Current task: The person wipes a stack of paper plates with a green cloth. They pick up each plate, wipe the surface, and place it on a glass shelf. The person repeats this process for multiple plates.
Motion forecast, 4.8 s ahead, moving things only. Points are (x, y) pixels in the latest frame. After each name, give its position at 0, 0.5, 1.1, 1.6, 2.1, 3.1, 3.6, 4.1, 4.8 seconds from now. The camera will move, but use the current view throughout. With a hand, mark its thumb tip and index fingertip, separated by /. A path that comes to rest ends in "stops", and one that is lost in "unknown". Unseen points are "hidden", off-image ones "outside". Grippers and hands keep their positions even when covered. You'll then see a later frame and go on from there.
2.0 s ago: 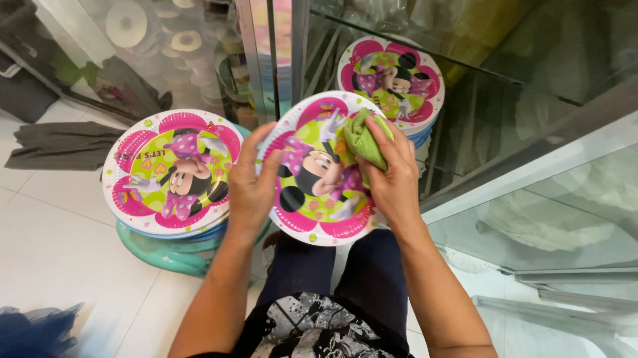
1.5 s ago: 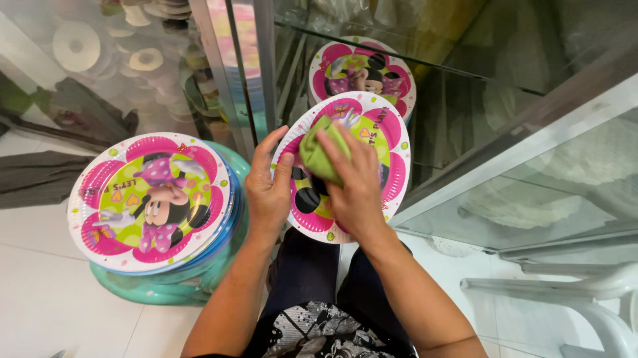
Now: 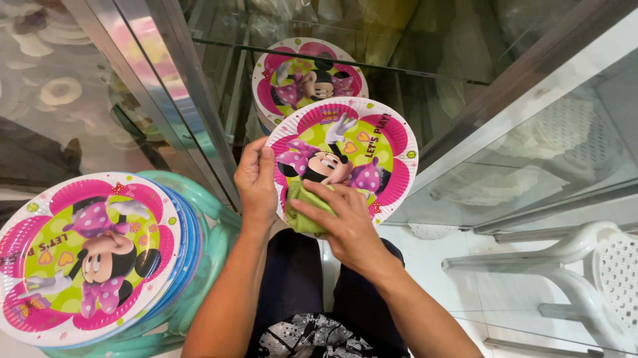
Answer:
green cloth: (309, 207) (389, 161) (318, 221) (395, 167) (330, 162) (346, 200) (414, 180) (392, 197) (359, 209)
Minnie Mouse paper plate: (341, 165) (363, 169) (350, 170) (351, 181) (352, 186) (331, 179) (306, 142) (309, 85) (316, 93)
left hand: (266, 148)/(274, 139) (296, 145)/(305, 136) (274, 160)/(282, 150) (283, 168)/(291, 158) (283, 171)/(292, 163) (264, 157)/(277, 152) (236, 139)/(243, 129) (280, 97)/(250, 83) (282, 121)/(250, 102)
right hand: (322, 220)/(293, 203) (393, 177)/(385, 148) (330, 233)/(303, 217) (393, 182)/(399, 152) (334, 175)/(331, 142) (353, 218)/(339, 188) (406, 184)/(425, 150) (386, 193)/(398, 163) (356, 205)/(358, 180)

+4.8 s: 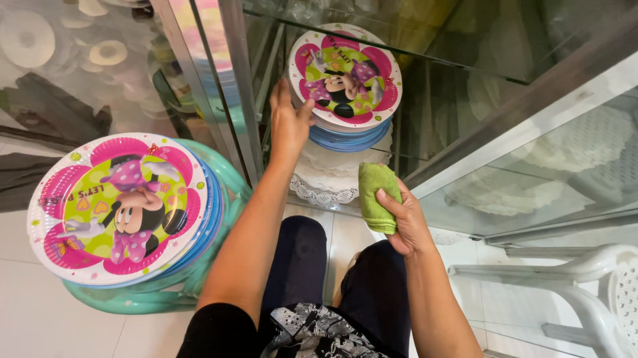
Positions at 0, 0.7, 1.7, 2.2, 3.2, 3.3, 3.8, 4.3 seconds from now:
green cloth: (379, 197) (288, 214) (287, 253) (296, 226) (361, 239) (370, 239) (422, 252) (465, 285)
Minnie Mouse paper plate: (117, 208) (117, 208) (166, 215) (188, 202) (266, 217) (278, 215) (343, 225) (394, 254)
mint green plastic stool: (169, 264) (169, 264) (203, 275) (207, 271) (266, 284) (275, 284) (324, 289) (352, 300)
stack of paper plates: (127, 214) (127, 214) (174, 223) (195, 211) (269, 225) (279, 223) (339, 232) (388, 258)
left hand: (314, 103)/(285, 81) outside (131, 258)/(119, 250) (148, 257)/(140, 255) (246, 288)/(211, 271) (251, 286)/(217, 271) (291, 299)/(274, 278) (325, 329)/(316, 308)
right hand: (377, 192)/(381, 169) (292, 205)/(279, 204) (289, 247)/(278, 241) (296, 222)/(292, 215) (362, 233)/(354, 228) (371, 233)/(362, 227) (424, 245)/(412, 239) (465, 277)/(450, 265)

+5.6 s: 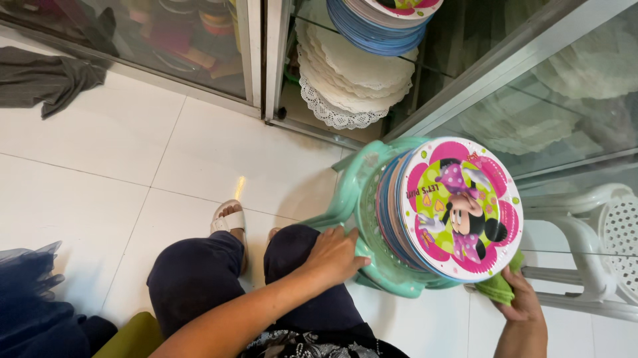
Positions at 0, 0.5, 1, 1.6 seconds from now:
green cloth: (498, 283) (509, 314) (528, 322) (516, 317)
Minnie Mouse paper plate: (462, 210) (486, 230) (490, 240) (481, 243)
mint green plastic stool: (389, 224) (405, 234) (402, 236) (406, 232)
stack of paper plates: (449, 212) (471, 232) (472, 240) (468, 240)
left hand: (368, 259)/(355, 237) (388, 266)/(372, 237) (364, 221)/(359, 213) (375, 223)/(366, 217)
right hand: (502, 267)/(495, 246) (514, 297)/(510, 275) (521, 301)/(521, 282) (505, 301)/(509, 285)

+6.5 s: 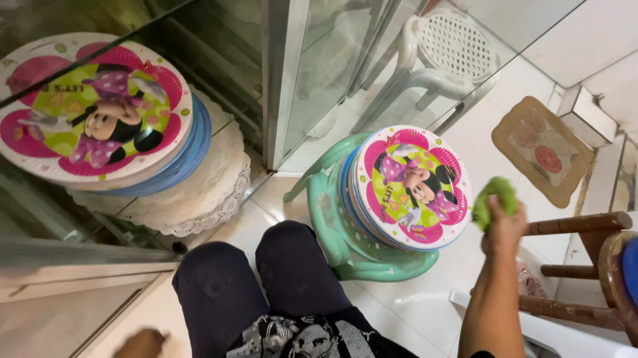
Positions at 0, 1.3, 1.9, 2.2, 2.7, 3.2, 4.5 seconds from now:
green cloth: (494, 202) (472, 196) (489, 203) (499, 184) (450, 176) (440, 177) (310, 149)
Minnie Mouse paper plate: (413, 187) (402, 178) (402, 179) (402, 179) (401, 182) (405, 174) (329, 156)
left hand: (160, 323)/(151, 337) (376, 170)/(350, 142) (363, 163)/(346, 140) (362, 169)/(349, 140) (354, 165)/(348, 142) (359, 162)/(356, 135) (267, 162)/(272, 141)
right hand: (490, 197)/(504, 193) (461, 194)/(473, 193) (494, 196)/(503, 196) (500, 185)/(524, 165) (447, 171)/(473, 145) (436, 172)/(463, 146) (306, 170)/(292, 136)

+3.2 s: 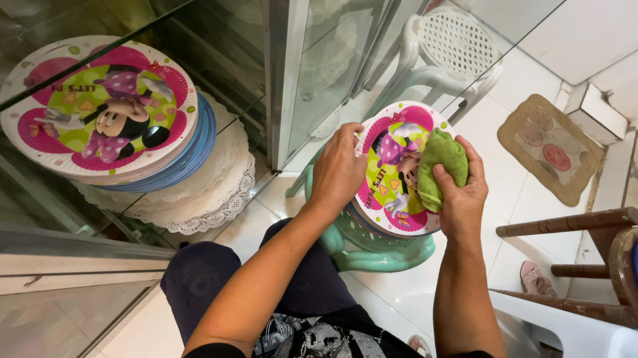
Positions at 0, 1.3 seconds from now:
green cloth: (442, 169) (313, 141)
Minnie Mouse paper plate: (407, 167) (331, 148)
left hand: (361, 156)/(358, 130) (271, 155)/(276, 135)
right hand: (437, 164)/(463, 138) (309, 162)/(295, 128)

